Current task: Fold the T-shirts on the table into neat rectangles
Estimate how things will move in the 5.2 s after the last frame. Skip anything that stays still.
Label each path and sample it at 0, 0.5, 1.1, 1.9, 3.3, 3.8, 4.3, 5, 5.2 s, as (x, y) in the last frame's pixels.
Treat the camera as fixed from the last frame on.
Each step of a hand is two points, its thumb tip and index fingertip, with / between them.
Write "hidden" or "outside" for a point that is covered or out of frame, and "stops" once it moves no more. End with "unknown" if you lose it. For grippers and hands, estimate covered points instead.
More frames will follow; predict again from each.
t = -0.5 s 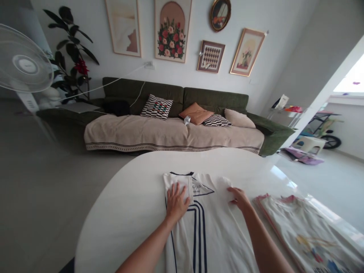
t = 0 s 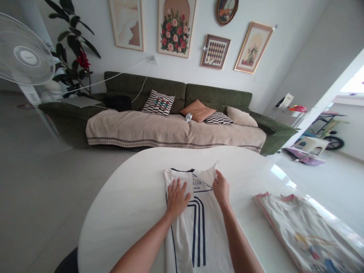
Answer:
white T-shirt with navy trim and number 7: (199, 220) (194, 225) (196, 228) (195, 231) (201, 234) (199, 245) (205, 270) (198, 239) (199, 239)
left hand: (189, 194)/(186, 183) (188, 194)/(186, 183) (185, 191)/(187, 183) (186, 192)/(187, 184) (210, 255)/(204, 220) outside outside/(177, 250) (177, 203)/(178, 196) (185, 206)/(187, 194)
right hand: (214, 178)/(215, 171) (188, 187)/(190, 183) (230, 233)/(231, 230) (208, 239)/(206, 217) unknown

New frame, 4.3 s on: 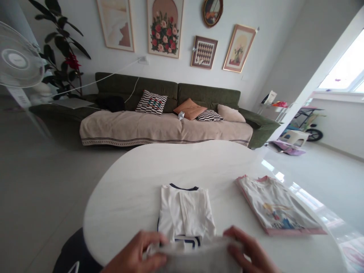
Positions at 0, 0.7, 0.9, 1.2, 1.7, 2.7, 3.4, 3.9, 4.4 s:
white T-shirt with navy trim and number 7: (187, 227) (186, 214) (187, 214) (187, 215) (188, 216) (185, 216) (187, 210) (195, 207) (198, 211)
left hand: (164, 230)/(166, 217) (168, 187)/(169, 182) (175, 189)/(177, 179) (198, 208)/(201, 197) unknown
right hand: (224, 229)/(218, 222) (205, 191)/(205, 185) (204, 189)/(205, 186) (212, 206)/(213, 203) (217, 233)/(217, 221) (198, 200)/(201, 189) (202, 182)/(204, 180) (232, 220)/(224, 211) (176, 227)/(171, 222)

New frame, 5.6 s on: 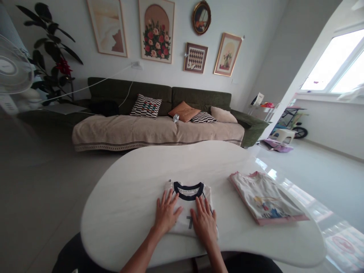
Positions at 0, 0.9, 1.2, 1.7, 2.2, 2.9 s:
left hand: (179, 209)/(178, 195) (178, 213)/(176, 198) (175, 208)/(173, 194) (163, 199)/(163, 195) (170, 185)/(170, 181) (182, 204)/(188, 202)
right hand: (194, 210)/(197, 199) (195, 213)/(196, 200) (199, 202)/(200, 190) (209, 216)/(210, 205) (176, 187)/(176, 181) (193, 191)/(194, 191)

